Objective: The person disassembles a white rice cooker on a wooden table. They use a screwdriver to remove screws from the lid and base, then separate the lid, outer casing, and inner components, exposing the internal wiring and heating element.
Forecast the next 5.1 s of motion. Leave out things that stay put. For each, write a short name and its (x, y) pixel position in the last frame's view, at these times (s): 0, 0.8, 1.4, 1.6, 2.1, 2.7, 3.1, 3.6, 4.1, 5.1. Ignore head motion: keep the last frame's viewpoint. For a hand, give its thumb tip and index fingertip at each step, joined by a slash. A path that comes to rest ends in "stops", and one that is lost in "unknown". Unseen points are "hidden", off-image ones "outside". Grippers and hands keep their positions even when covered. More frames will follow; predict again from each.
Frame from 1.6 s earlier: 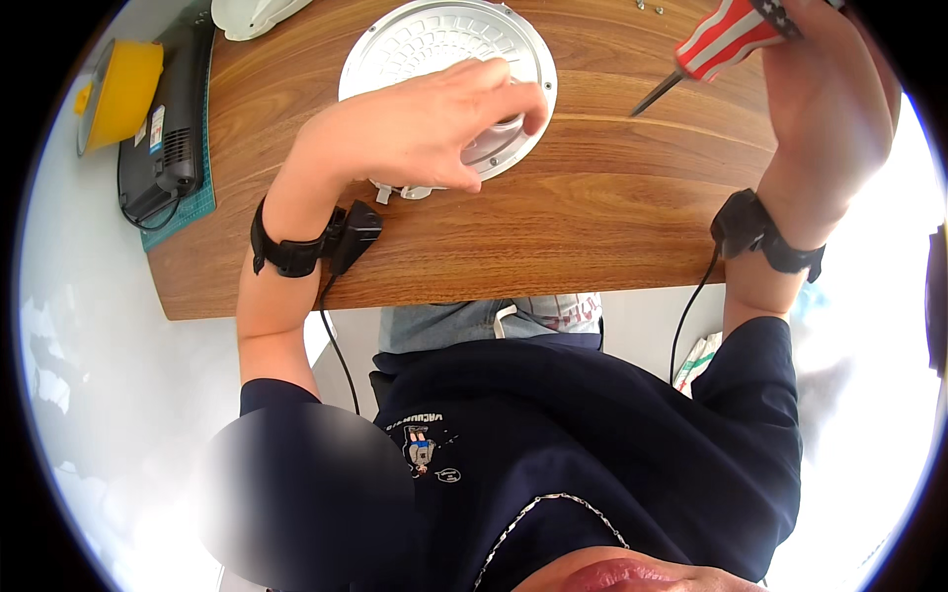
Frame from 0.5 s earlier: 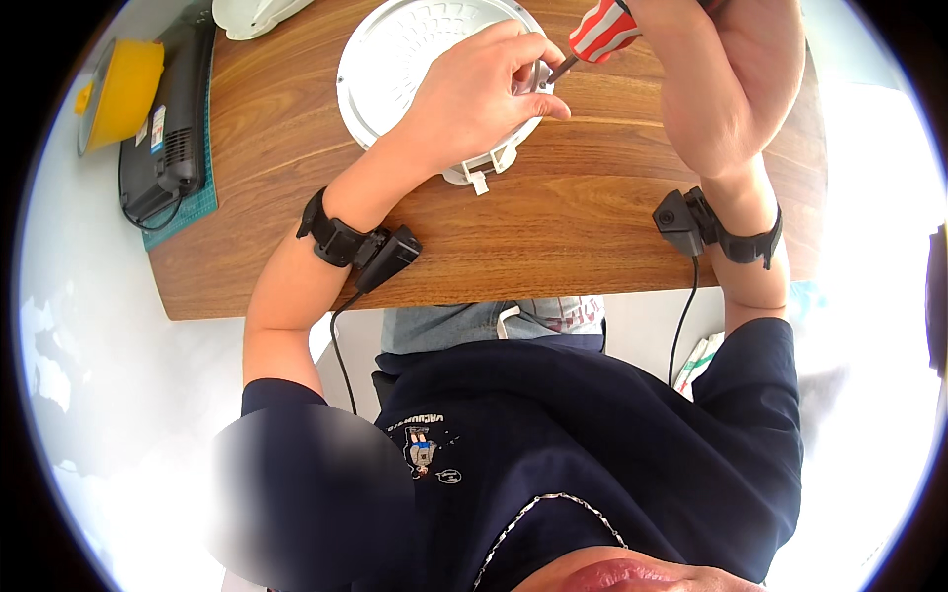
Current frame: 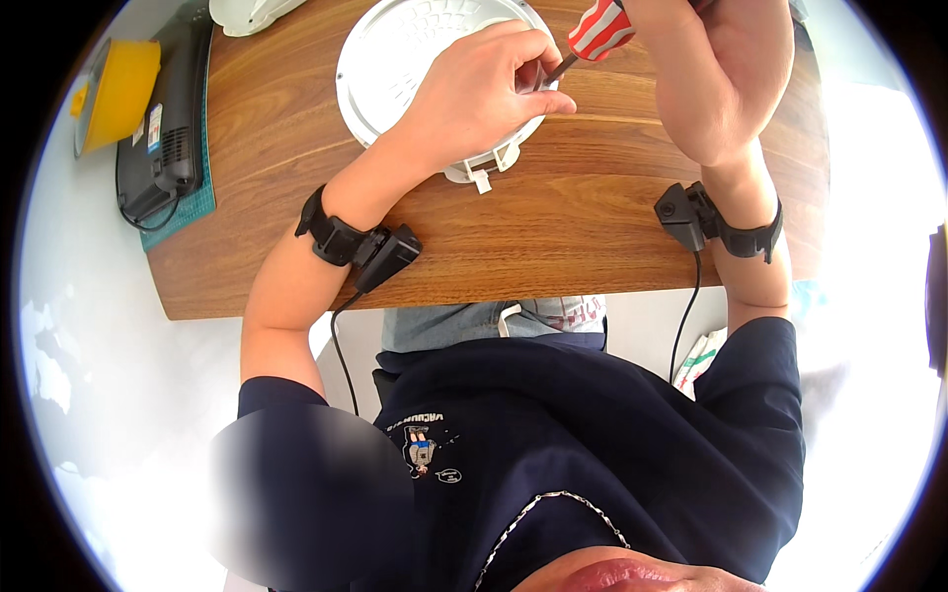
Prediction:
red and white flag-pattern screwdriver: (600, 31) (575, 37) (560, 37) (563, 36) (567, 41) (549, 49) (561, 43) (563, 48) (568, 45) (561, 48)
left hand: (570, 109)/(539, 81) (549, 85)/(533, 77) (548, 81)/(552, 62) (537, 86)/(547, 65) (527, 74)/(550, 56) (528, 77)/(545, 61) (520, 79)/(537, 65) (527, 77)/(544, 63) (522, 80)/(536, 68) (545, 83)/(546, 68)

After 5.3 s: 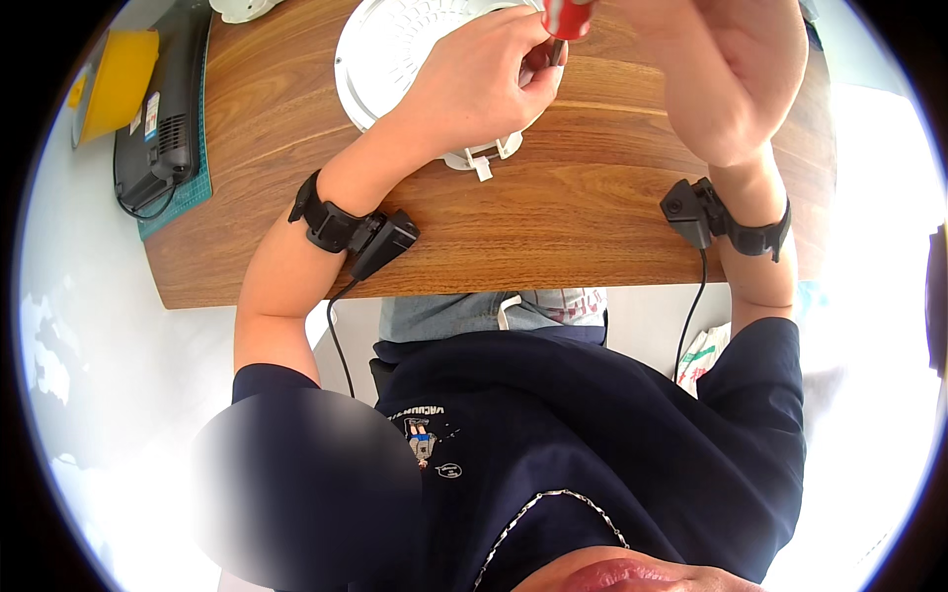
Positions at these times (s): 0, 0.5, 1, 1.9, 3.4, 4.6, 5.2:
red and white flag-pattern screwdriver: (567, 18) (591, 13) (619, 0) outside hidden hidden outside
round metal inner lid plate: (440, 59) (441, 59) (439, 59) (445, 58) (445, 58) (442, 61) (423, 50)
white plastic lid ring with latch: (447, 67) (448, 66) (446, 66) (446, 65) (446, 65) (442, 69) (426, 57)
small metal screw: hidden hidden (553, 53) outside hidden hidden hidden
left hand: (556, 67)/(555, 48) (564, 63)/(548, 48) (564, 60)/(550, 42) outside outside (480, 132)/(534, 70) (406, 65)/(410, 12)

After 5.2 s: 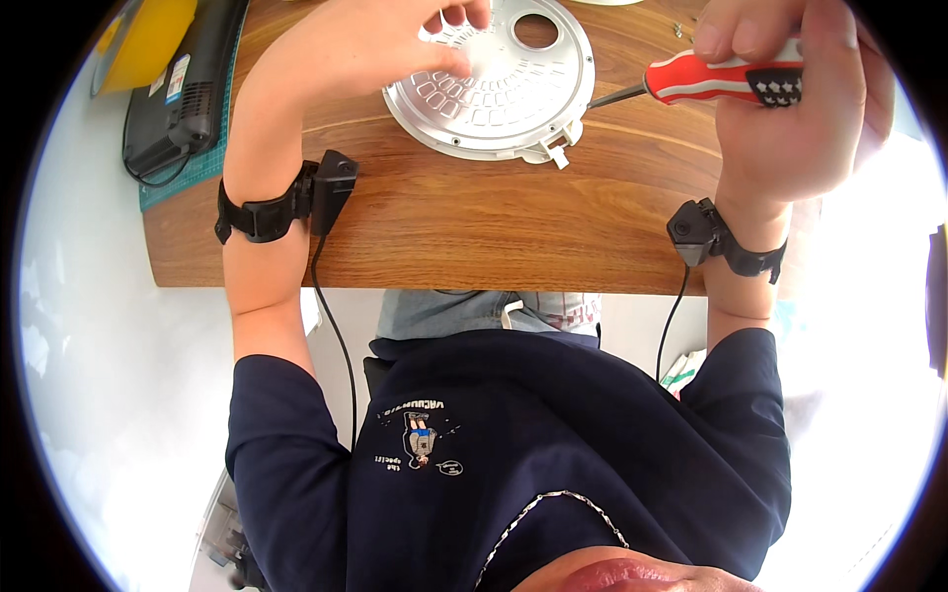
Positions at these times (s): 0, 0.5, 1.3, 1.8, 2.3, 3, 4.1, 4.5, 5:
red and white flag-pattern screwdriver: (711, 78) (637, 107) (605, 93) (643, 93) (645, 91) (644, 92) (627, 84) (618, 79) (609, 84)
round metal inner lid plate: (486, 62) (491, 67) (492, 67) outside (315, 2) (428, 30) (492, 66) stops
white plastic lid ring with latch: (487, 70) (492, 73) (493, 73) (487, 66) (487, 66) (487, 66) (502, 83) stops
left hand: (470, 73)/(480, 25) (526, 162)/(520, 128) (534, 152)/(532, 134) (489, 67)/(521, 17) (198, 19)/outside (307, 0)/outside (437, 25)/outside (440, 33)/outside (479, 73)/(467, 0)

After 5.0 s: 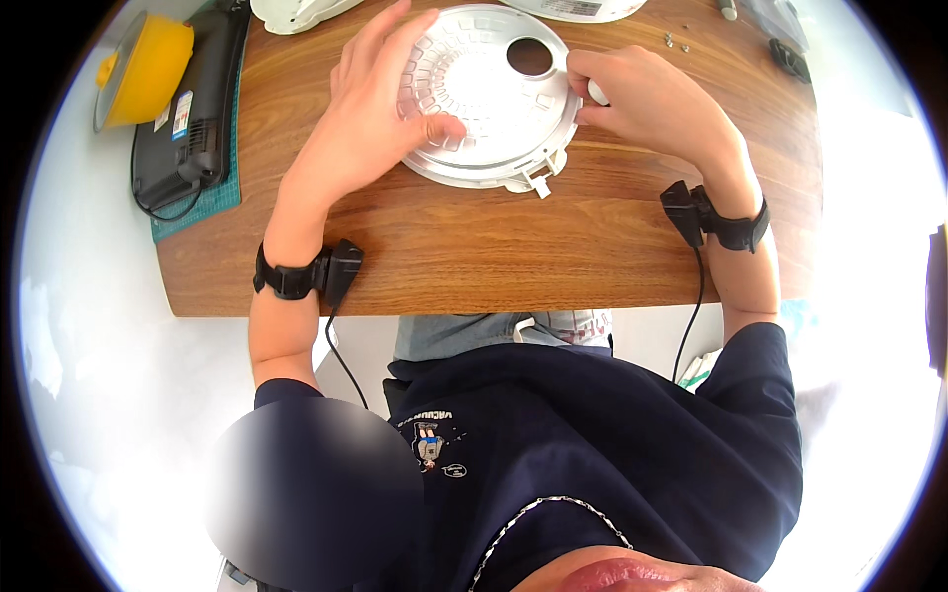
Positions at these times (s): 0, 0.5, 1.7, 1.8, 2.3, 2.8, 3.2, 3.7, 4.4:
red and white flag-pattern screwdriver: (598, 93) (598, 91) (578, 184) (576, 181) (571, 148) (571, 134) (581, 126) (634, 185) (633, 192)
round metal inner lid plate: (483, 89) (475, 86) (463, 78) (458, 77) (436, 75) (428, 78) (426, 77) (435, 73) (439, 75)
white plastic lid ring with latch: (486, 102) (480, 97) (464, 90) (458, 89) (439, 81) (433, 84) (430, 83) (442, 77) (443, 74)
left hand: (466, 98)/(446, 25) (504, 196)/(548, 170) (515, 174)/(537, 157) (512, 172)/(539, 154) (515, 134)/(543, 110) (519, 131)/(540, 106) (514, 134)/(539, 106) (496, 147)/(490, 42) (477, 126)/(524, 49)
right hand: (587, 106)/(588, 89) (588, 101)/(592, 85) (574, 183)/(576, 173) (566, 190)/(571, 177) (549, 151)/(564, 138) (549, 134)/(563, 125) (558, 130)/(563, 119) (569, 113)/(565, 105) (568, 116)/(562, 107)

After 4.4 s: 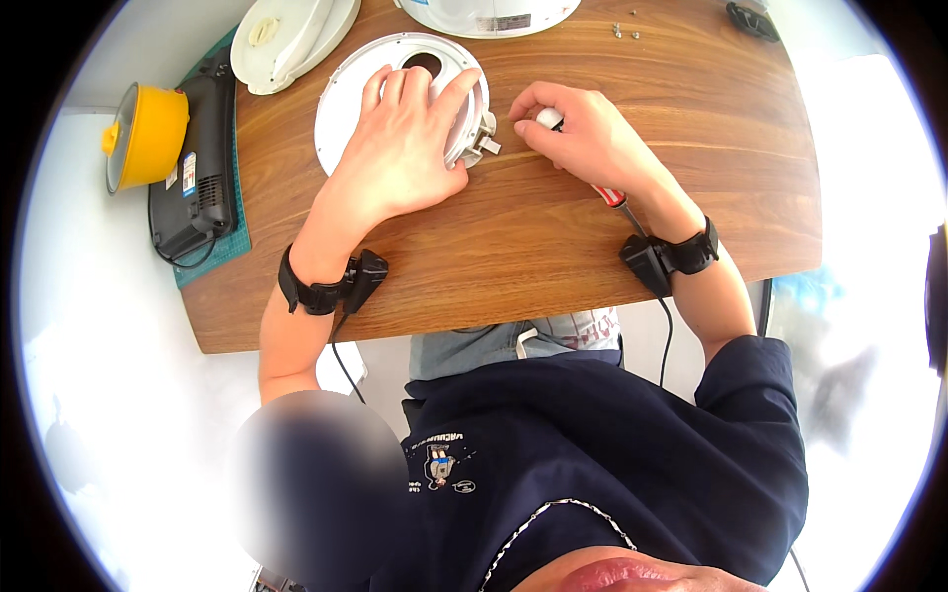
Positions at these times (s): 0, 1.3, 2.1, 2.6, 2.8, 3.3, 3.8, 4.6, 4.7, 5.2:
round metal inner lid plate: (401, 114) (395, 134) (279, 78) (283, 30) (279, 31) (268, 23) outside stops
white plastic lid ring with latch: (406, 112) (399, 113) (287, 70) (290, 25) (285, 27) (274, 20) outside stops
white rice cooker body: (489, 15) (489, 15) (489, 15) (489, 15) (489, 15) (489, 15) (489, 15) outside stops
left hand: (449, 153)/(475, 74) (486, 127)/(482, 77) (355, 47)/(346, 4) (329, 10)/outside (331, 10)/outside outside outside (374, 2)/outside (336, 2)/outside (515, 19)/outside

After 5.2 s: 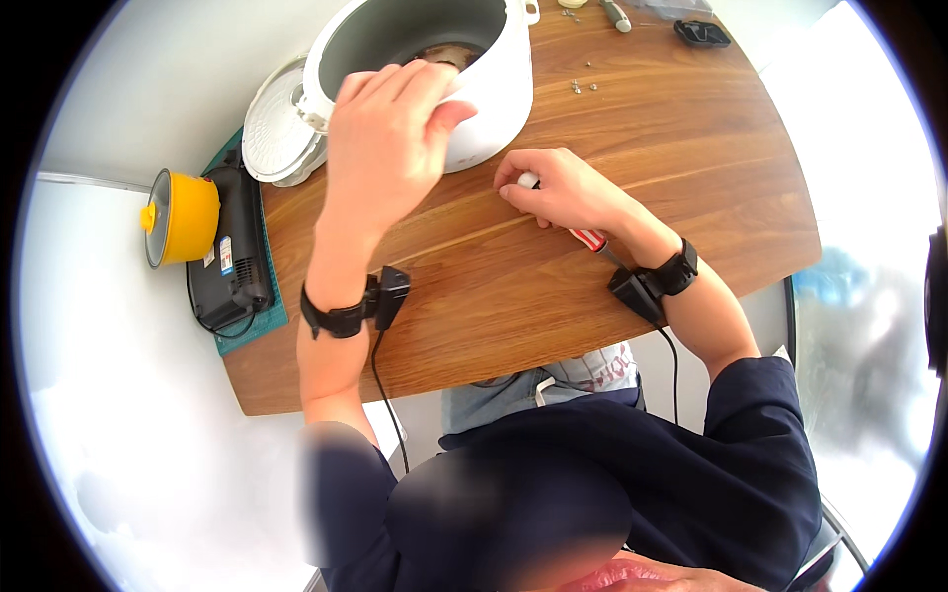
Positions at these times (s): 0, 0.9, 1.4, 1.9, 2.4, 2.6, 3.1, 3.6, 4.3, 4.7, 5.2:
red and white flag-pattern screwdriver: (587, 235) (582, 222) (583, 211) (581, 208) (576, 209) (567, 190) (540, 177) (533, 179) (528, 200) stops
white rice cooker body: (425, 71) (418, 84) (435, 105) (420, 100) (407, 113) (406, 117) hidden hidden hidden hidden hidden
left hand: (469, 107)/(452, 85) (479, 113)/(441, 105) (350, 102)/(344, 109) (265, 121)/(307, 94) (259, 137)/(295, 95) (266, 133)/(294, 93) unknown
right hand: (511, 191)/(511, 191) (518, 160)/(518, 171) (535, 136)/(529, 141) (531, 136)/(528, 142) (534, 137)/(535, 134) (542, 135)/(540, 114) (536, 162)/(522, 125) (528, 162)/(519, 129) (527, 152)/(525, 121) (509, 160)/(522, 100) (415, 100)/(447, 80)

